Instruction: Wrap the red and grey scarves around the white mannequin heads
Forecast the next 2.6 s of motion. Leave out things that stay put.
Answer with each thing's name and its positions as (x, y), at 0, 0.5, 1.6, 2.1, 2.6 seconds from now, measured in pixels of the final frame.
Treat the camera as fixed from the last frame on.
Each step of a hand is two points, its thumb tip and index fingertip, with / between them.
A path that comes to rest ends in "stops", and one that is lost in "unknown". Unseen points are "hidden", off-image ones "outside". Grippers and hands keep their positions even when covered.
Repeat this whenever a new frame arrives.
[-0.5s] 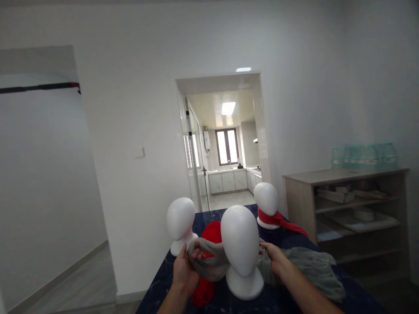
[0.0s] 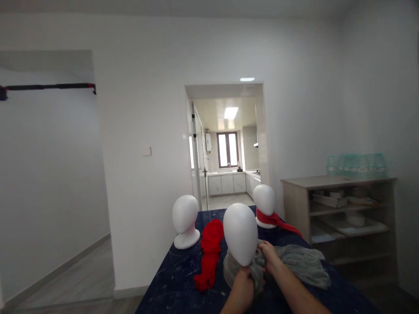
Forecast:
grey scarf: (278, 263) (273, 258) (258, 275) (258, 272) (253, 278)
left hand: (262, 277)/(264, 270) (262, 267)/(258, 261) (264, 277)/(264, 268) (258, 276)/(262, 268) (250, 267)/(251, 265)
right hand: (254, 246)/(257, 242) (276, 264)/(280, 259) (255, 289)/(255, 265) (264, 273)/(261, 271) (270, 274)/(265, 269)

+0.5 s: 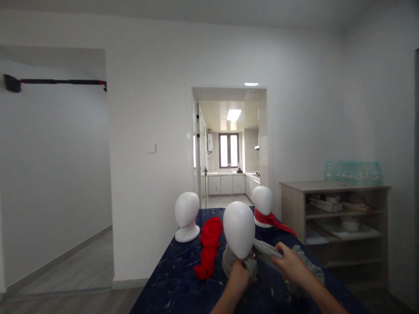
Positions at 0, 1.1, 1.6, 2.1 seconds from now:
grey scarf: (267, 253) (253, 267) (253, 265) (248, 271)
left hand: (257, 261)/(253, 256) (258, 269)/(258, 261) (253, 268)/(256, 262) (245, 260)/(247, 259)
right hand: (270, 258)/(273, 254) (249, 280)/(251, 259) (258, 266)/(256, 265) (264, 268)/(260, 263)

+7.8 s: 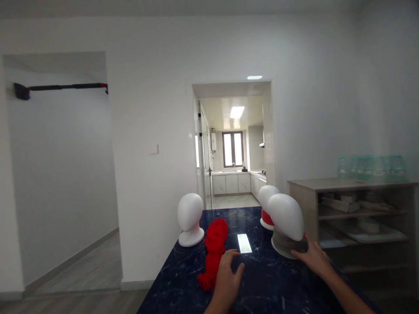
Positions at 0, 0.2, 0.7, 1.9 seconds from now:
red scarf: (214, 252) (216, 243) (241, 271) (328, 288)
left hand: (241, 266)/(240, 256) (226, 261)/(219, 247) (256, 280)/(256, 271) (206, 224)/(200, 223)

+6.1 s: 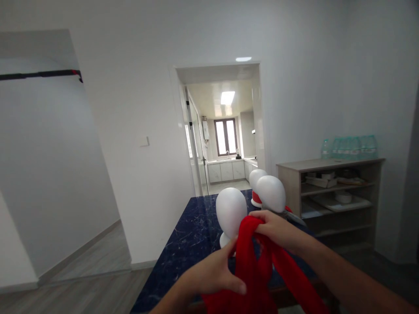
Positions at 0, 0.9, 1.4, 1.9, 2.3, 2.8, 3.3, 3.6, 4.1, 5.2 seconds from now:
red scarf: (254, 262) (247, 238) (207, 217) (225, 233) (247, 242) (231, 248) (250, 234) (253, 236) (277, 205) (255, 237)
left hand: (248, 298)/(252, 247) (199, 211)/(211, 204) (195, 186)/(218, 177) (210, 207)/(235, 208) (211, 224)/(231, 232) (211, 215)/(226, 208) (235, 157)/(246, 154) (242, 164)/(252, 158) (210, 175)/(216, 155) (183, 217)/(184, 219)
right hand: (249, 229)/(249, 231) (286, 254)/(286, 256) (282, 258)/(281, 263) (285, 303)/(269, 287) (304, 216)/(313, 236) (285, 268)/(288, 272) (253, 233)/(243, 227) (257, 226)/(242, 231) (271, 199)/(263, 199) (249, 222)/(245, 215)

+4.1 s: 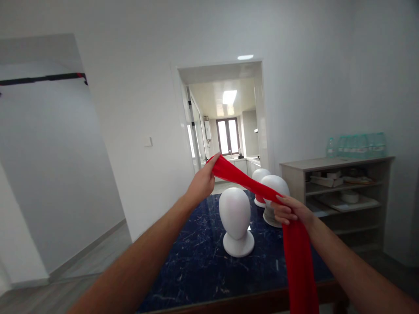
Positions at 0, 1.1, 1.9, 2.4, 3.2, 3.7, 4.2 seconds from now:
red scarf: (282, 205) (259, 237) (245, 247) (240, 247) (246, 246) (248, 251) (247, 250)
left hand: (213, 174)/(219, 154) (186, 216)/(188, 218) (247, 257)/(250, 248) (254, 246)/(251, 238) (250, 243)/(249, 240) (244, 239)/(245, 239) (243, 241)/(254, 240)
right hand: (275, 199)/(267, 198) (252, 222)/(248, 215) (252, 227)/(255, 229) (251, 256)/(245, 247) (258, 246)/(256, 246) (266, 244)/(260, 243) (251, 238)/(256, 245)

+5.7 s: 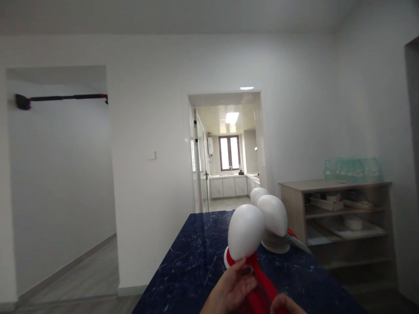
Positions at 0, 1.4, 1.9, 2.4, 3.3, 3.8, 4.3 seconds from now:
red scarf: (260, 279) (267, 275) (272, 274) (277, 274) (311, 275) (314, 275) (302, 276)
white mannequin head: (244, 237) (241, 240) (241, 240) (242, 240) (287, 246) (295, 248) (296, 248)
left hand: (244, 257)/(248, 265) (252, 259)/(238, 246) unknown

